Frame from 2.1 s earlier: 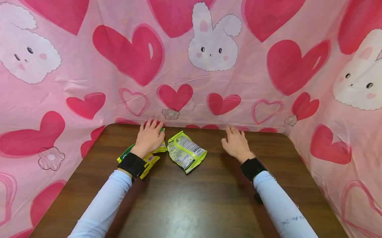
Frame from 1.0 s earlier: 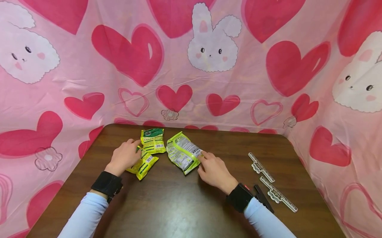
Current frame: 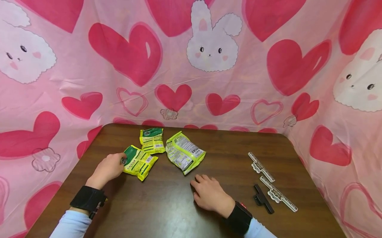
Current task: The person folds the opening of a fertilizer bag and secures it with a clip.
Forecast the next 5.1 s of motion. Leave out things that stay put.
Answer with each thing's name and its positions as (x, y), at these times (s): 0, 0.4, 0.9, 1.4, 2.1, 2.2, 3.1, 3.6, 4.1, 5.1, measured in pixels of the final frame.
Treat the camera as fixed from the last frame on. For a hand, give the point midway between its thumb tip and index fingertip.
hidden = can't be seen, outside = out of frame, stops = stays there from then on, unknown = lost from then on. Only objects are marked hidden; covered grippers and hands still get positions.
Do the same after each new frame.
yellow and green fertilizer bag: (138, 162) (141, 165) (152, 170) (152, 170) (159, 173) (159, 173) (166, 183) (168, 186) (168, 187) (171, 188)
left hand: (121, 163) (127, 171) (143, 186) (138, 187) (151, 193) (152, 194) (168, 204) (168, 208) (164, 207) (171, 209)
right hand: (189, 191) (187, 193) (179, 199) (178, 202) (178, 202) (177, 202) (175, 207) (178, 210) (178, 210) (181, 209)

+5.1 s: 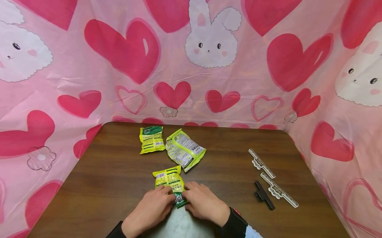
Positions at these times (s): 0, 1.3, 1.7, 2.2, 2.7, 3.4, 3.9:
yellow and green fertilizer bag: (171, 186) (177, 188) (178, 190) (182, 191) (187, 190) (190, 186) (194, 185)
left hand: (171, 207) (178, 214) (176, 219) (178, 214) (182, 205) (183, 195) (185, 191)
right hand: (182, 207) (190, 204) (192, 205) (195, 206) (198, 204) (199, 192) (200, 184)

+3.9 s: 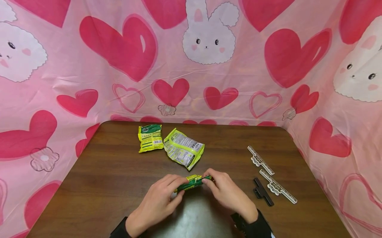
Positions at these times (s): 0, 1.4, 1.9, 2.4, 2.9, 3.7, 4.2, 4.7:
yellow and green fertilizer bag: (193, 183) (194, 187) (193, 188) (193, 189) (193, 190) (193, 193) (192, 194) (190, 195)
right hand: (199, 183) (200, 177) (199, 184) (198, 185) (198, 186) (197, 189) (196, 190) (186, 190)

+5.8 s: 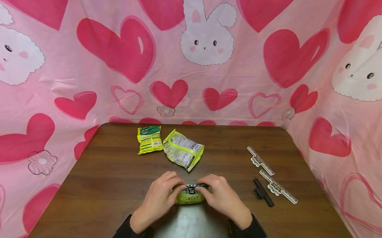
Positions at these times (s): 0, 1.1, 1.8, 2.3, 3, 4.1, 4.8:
right hand: (192, 189) (199, 188) (186, 191) (186, 192) (191, 190) (196, 188) (225, 194)

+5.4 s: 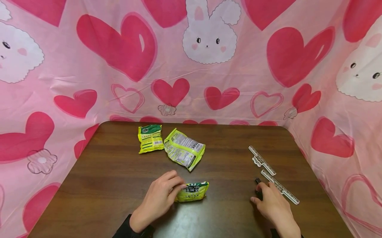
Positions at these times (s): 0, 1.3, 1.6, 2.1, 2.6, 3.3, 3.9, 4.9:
black bag clip: (261, 188) (262, 188) (262, 188) (260, 188) (262, 185) (258, 184) (243, 185) (223, 181)
right hand: (252, 197) (252, 198) (255, 198) (255, 193) (263, 189) (256, 186) (239, 187) (219, 185)

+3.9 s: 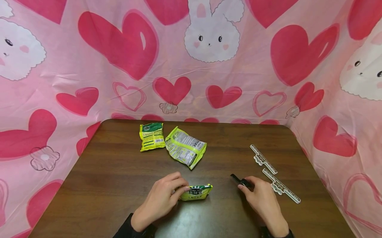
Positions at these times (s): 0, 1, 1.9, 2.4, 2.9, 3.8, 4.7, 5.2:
black bag clip: (244, 183) (225, 180) (211, 191) (210, 192) (209, 191) stops
right hand: (240, 185) (220, 183) (208, 194) (206, 196) (205, 196) (203, 194) (199, 197) (199, 195)

